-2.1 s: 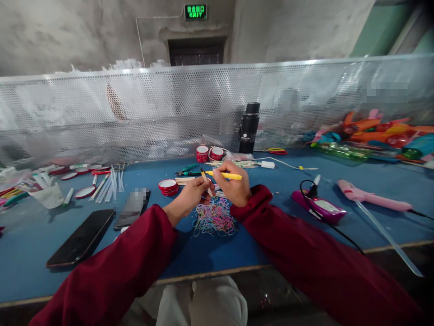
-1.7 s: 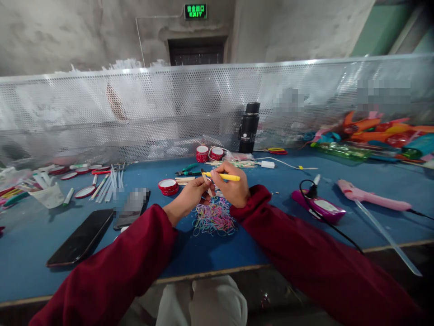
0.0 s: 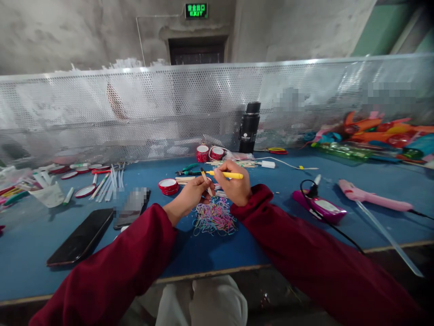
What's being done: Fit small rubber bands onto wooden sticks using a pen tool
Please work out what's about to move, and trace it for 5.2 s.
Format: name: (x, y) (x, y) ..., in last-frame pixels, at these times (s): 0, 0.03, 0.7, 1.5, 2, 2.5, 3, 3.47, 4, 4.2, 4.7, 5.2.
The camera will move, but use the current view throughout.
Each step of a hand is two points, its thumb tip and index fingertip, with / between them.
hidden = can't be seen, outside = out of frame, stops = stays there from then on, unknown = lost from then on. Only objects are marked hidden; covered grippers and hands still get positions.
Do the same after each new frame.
right hand: (215, 170)/(218, 176) (215, 170)/(218, 176) (214, 169)/(211, 168) (208, 177)/(212, 168) (207, 177)/(212, 167) (227, 161)/(215, 159) (213, 172)/(214, 170) (215, 171)/(218, 173) stops

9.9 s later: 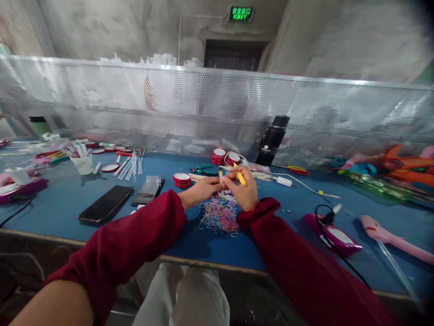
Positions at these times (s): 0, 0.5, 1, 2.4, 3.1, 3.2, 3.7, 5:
right hand: (223, 178)/(231, 172) (224, 179)/(231, 173) (248, 168)/(235, 164) (232, 177)/(234, 180) stops

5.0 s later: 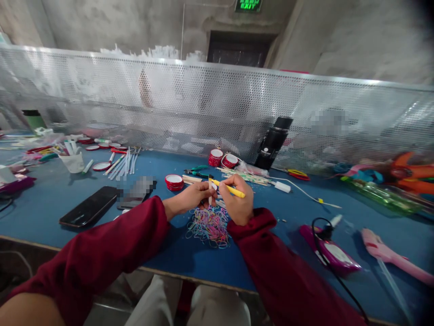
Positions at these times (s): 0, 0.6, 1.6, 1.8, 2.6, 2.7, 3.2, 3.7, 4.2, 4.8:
right hand: (222, 183)/(224, 187) (223, 184)/(224, 188) (222, 183)/(224, 187) (223, 182)/(225, 186) (222, 184)/(224, 187) (222, 183)/(224, 187) (216, 183)/(218, 177) (216, 183)/(221, 177) (216, 183)/(221, 177) (214, 184)/(218, 178)

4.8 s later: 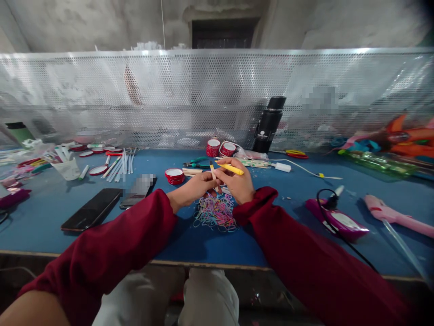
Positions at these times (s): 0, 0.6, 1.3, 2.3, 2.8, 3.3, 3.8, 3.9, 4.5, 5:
right hand: (215, 170)/(219, 164) (216, 170)/(220, 163) (228, 163)/(225, 160) (224, 166)/(225, 170) stops

